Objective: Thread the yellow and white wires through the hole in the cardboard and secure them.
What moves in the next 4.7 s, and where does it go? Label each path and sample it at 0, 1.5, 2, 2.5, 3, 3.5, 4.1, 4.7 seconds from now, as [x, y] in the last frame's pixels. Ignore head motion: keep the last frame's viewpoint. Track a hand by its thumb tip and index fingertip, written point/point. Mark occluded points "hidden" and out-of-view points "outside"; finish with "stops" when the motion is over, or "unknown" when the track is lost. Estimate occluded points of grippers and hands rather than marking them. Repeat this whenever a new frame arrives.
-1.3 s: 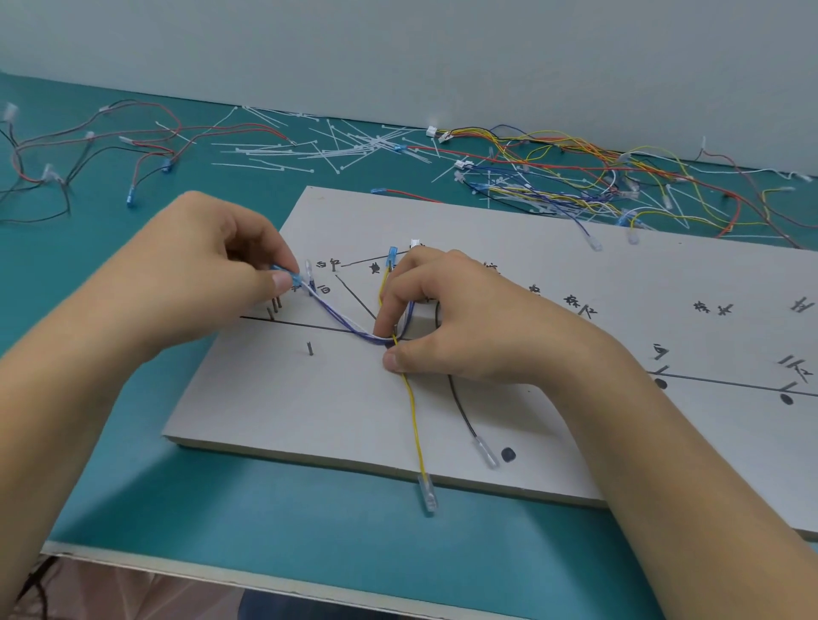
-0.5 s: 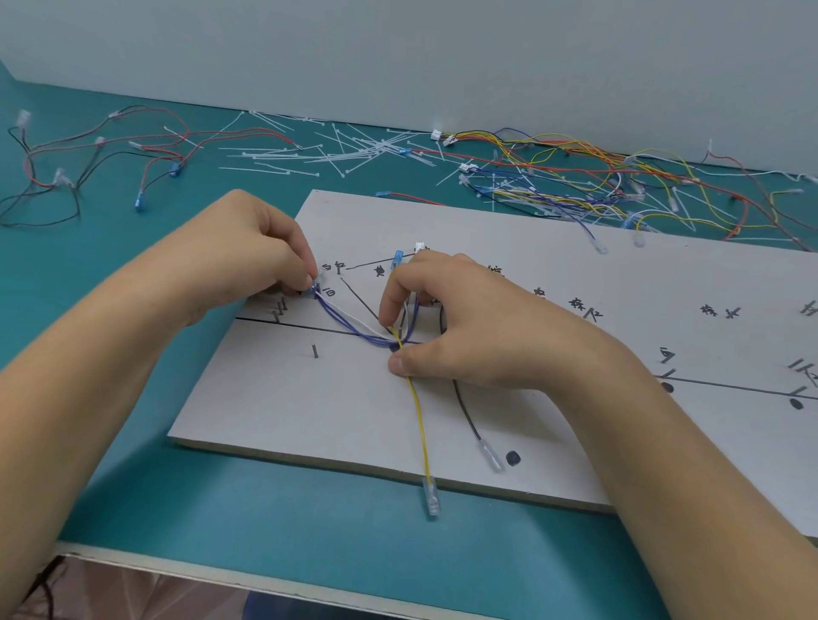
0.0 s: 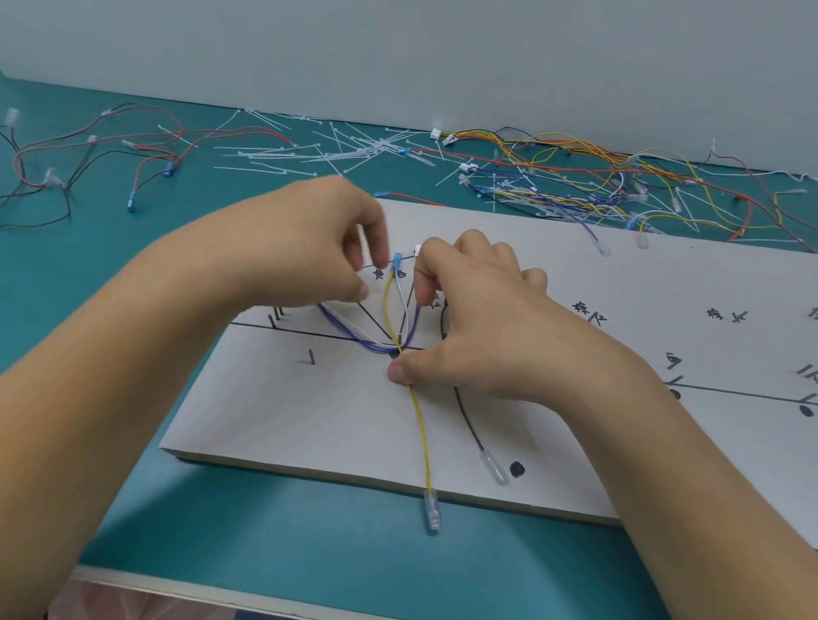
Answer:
left hand: [371, 293]/[384, 271] [390, 319]/[420, 321] [390, 322]/[423, 332] [399, 329]/[425, 331] [401, 328]/[429, 328] [400, 323]/[434, 323] [401, 318]/[431, 320] [411, 293]/[425, 299]
right hand: [381, 372]/[424, 307] [479, 360]/[516, 357] [495, 342]/[507, 337] [457, 291]/[474, 287] [437, 277]/[445, 260] [439, 279]/[451, 265] [453, 269]/[454, 278] [480, 258]/[449, 256]

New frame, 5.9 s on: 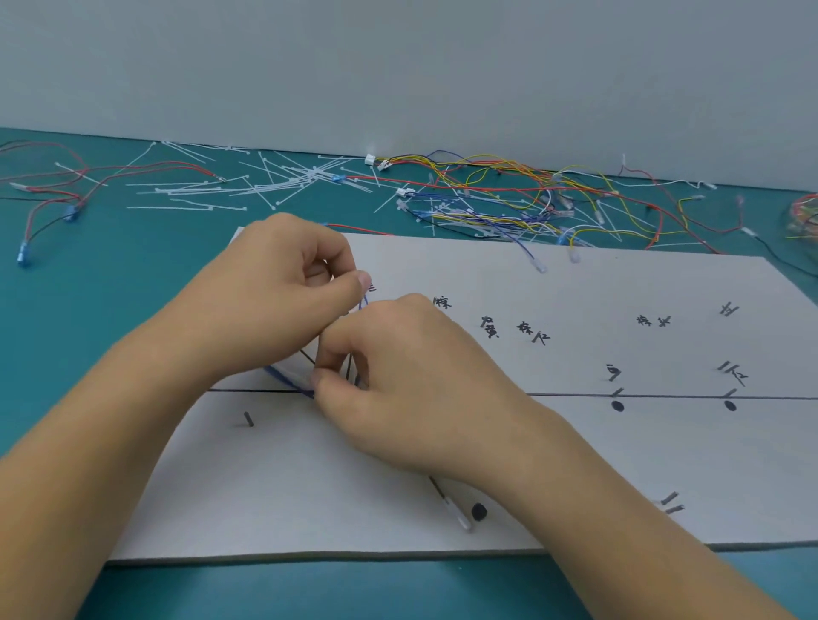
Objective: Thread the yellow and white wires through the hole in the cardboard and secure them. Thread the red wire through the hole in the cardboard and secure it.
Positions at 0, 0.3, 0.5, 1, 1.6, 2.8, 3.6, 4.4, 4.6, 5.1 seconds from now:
yellow, white and blue wire harness: [307, 390] [343, 396] stops
long red wire with blue terminal: [362, 229] [362, 229] [362, 229] [362, 229] [362, 229] [384, 191] [376, 156] [453, 148] [484, 107] [560, 11]
left hand: [364, 278]/[345, 308] [365, 285]/[341, 314] [356, 289]/[331, 318] [334, 275]/[308, 306] [341, 275]/[316, 308] [339, 259]/[334, 269] [163, 126]/[192, 159] [241, 183]/[251, 206] [261, 199]/[267, 229] [278, 210]/[286, 235]
right hand: [322, 374]/[329, 388] [368, 323]/[367, 342] [398, 312]/[391, 316] [513, 226]/[499, 235] [497, 241]/[481, 242] [409, 189]/[402, 191] [548, 200]/[547, 221] [619, 167]/[608, 202] [605, 185]/[605, 202] [698, 303]/[704, 300]

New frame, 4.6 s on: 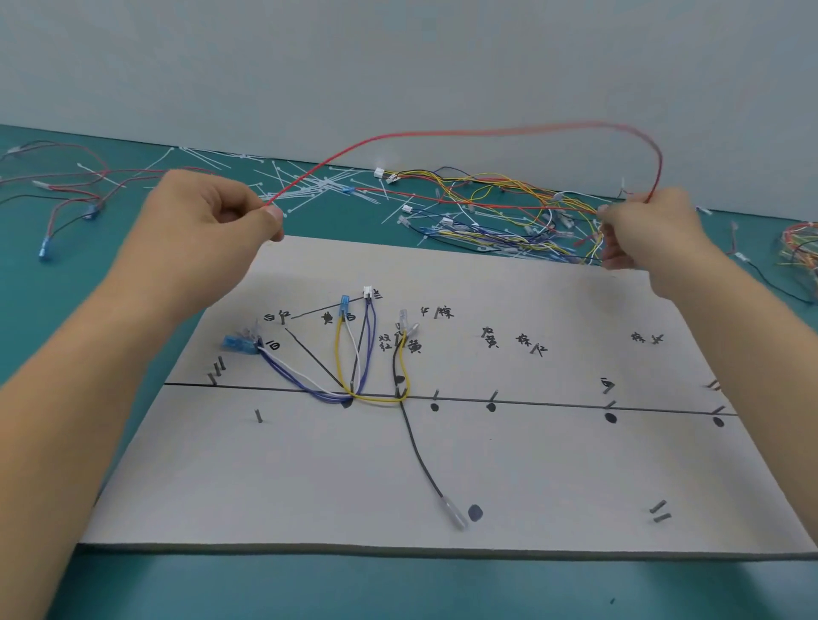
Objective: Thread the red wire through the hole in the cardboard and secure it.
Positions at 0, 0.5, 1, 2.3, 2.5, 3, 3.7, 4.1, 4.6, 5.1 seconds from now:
long red wire with blue terminal: [492, 132] [555, 53] [451, 470] [449, 424] [445, 425] [449, 395] [455, 395] [461, 400] [478, 397] [510, 395]
left hand: [279, 208]/[282, 236] [295, 218]/[301, 242] [309, 308]/[312, 336] [254, 340]/[260, 334] [236, 351]/[249, 336] [210, 372]/[226, 345] [211, 367]/[216, 359] [217, 364]/[220, 356] [239, 331]/[241, 333] [441, 391]/[444, 374]
right hand: [604, 207]/[604, 223] [687, 322]/[692, 320] unknown

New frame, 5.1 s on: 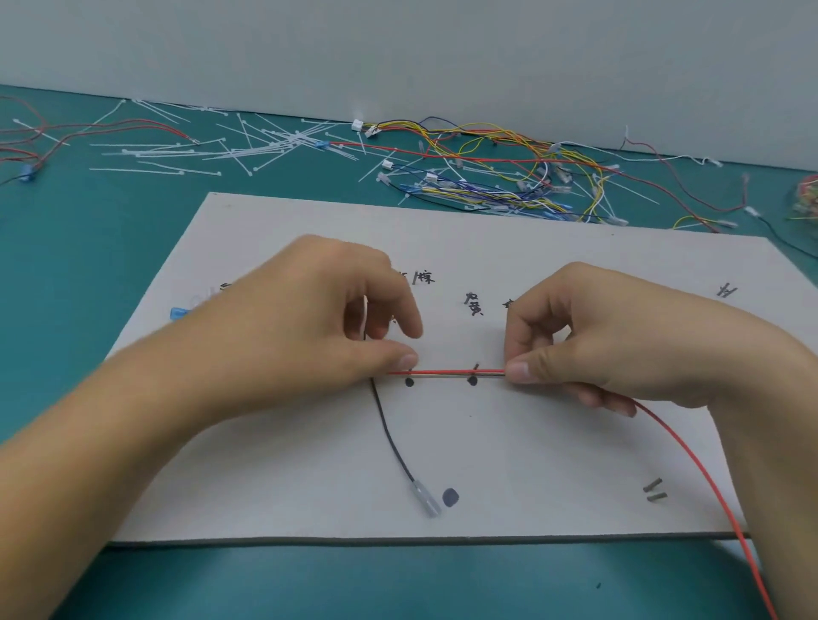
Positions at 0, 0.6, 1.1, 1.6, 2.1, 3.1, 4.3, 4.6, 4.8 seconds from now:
long red wire with blue terminal: [486, 372] [500, 374] [511, 375] [507, 374] [514, 373] [406, 362] [482, 373] [476, 373] [438, 367]
left hand: [415, 366]/[417, 348] [446, 376]/[462, 372] [470, 369]/[479, 375] [467, 363]/[485, 374] [468, 358]/[481, 373] [388, 353]/[397, 358] [461, 365]/[464, 382] [450, 366]/[455, 381] [418, 361]/[425, 375]
right hand: [517, 364]/[530, 377] [566, 365]/[580, 343] [587, 379]/[604, 341] [591, 380]/[597, 363] [608, 366]/[607, 383] [479, 364]/[497, 366] [596, 385]/[600, 396] [593, 384]/[596, 393] [554, 375]/[565, 383]

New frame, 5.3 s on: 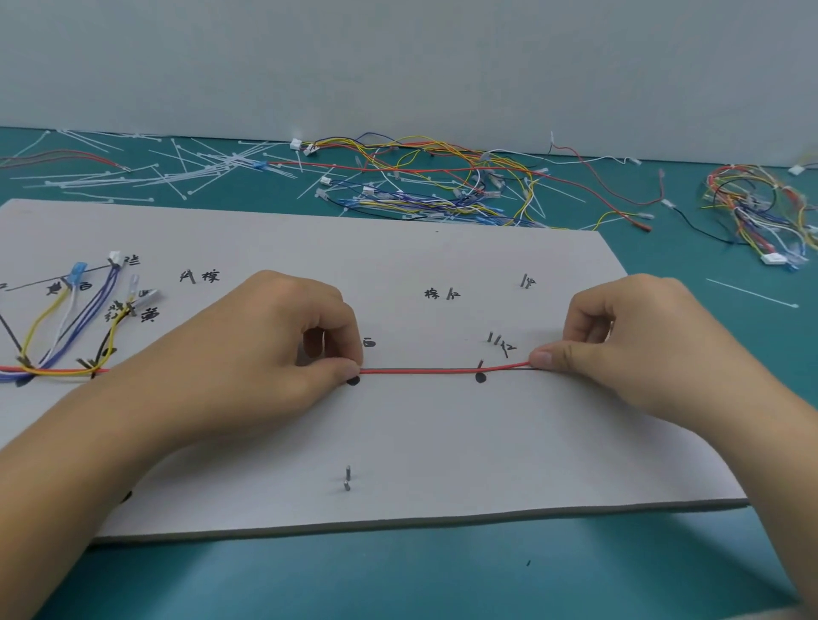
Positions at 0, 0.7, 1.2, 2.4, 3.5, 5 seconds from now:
long red wire with blue terminal: [371, 371] [370, 372] [370, 372] [371, 373] [368, 374] [341, 390]
left hand: [352, 365]/[351, 378] [350, 365]/[352, 373] [350, 366]/[352, 372] [350, 368]/[355, 370] [349, 371]/[350, 377] [277, 355]/[300, 336]
right hand: [521, 361]/[559, 347] [533, 272]/[544, 271] [540, 261]/[534, 273] [542, 261]/[530, 276] [496, 337]/[492, 340] [452, 357]/[442, 361]

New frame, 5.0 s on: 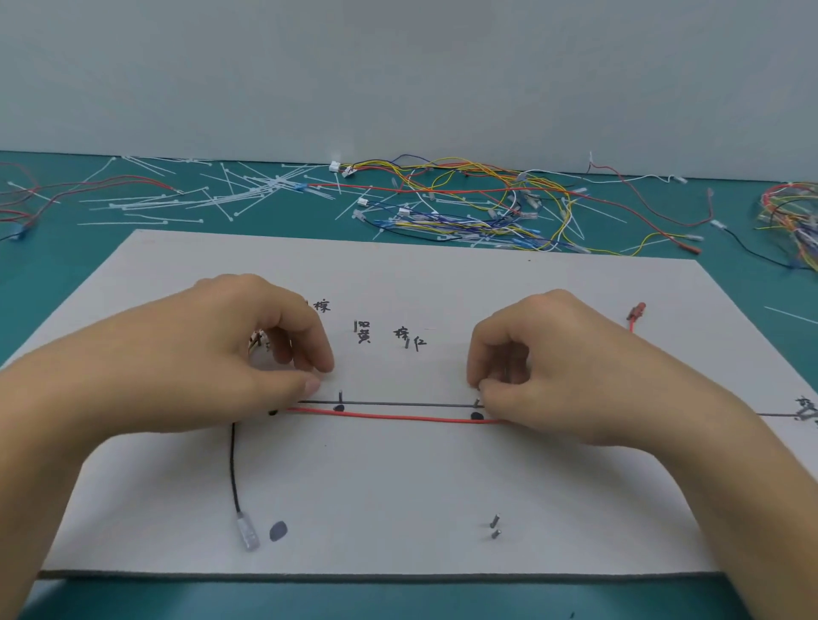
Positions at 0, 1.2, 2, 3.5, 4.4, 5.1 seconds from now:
long red wire with blue terminal: [377, 417] [464, 417] [415, 415] [439, 412] [474, 417] [477, 417]
left hand: [316, 381]/[338, 360] [423, 398]/[422, 409] [369, 422]/[364, 400] [390, 406]/[391, 418] [380, 406]/[384, 418] [381, 406]/[384, 416]
right hand: [490, 386]/[479, 390] [559, 389]/[565, 392] [441, 414]/[438, 409] [463, 398]/[470, 411] [501, 358]/[506, 368] [579, 390]/[550, 387]

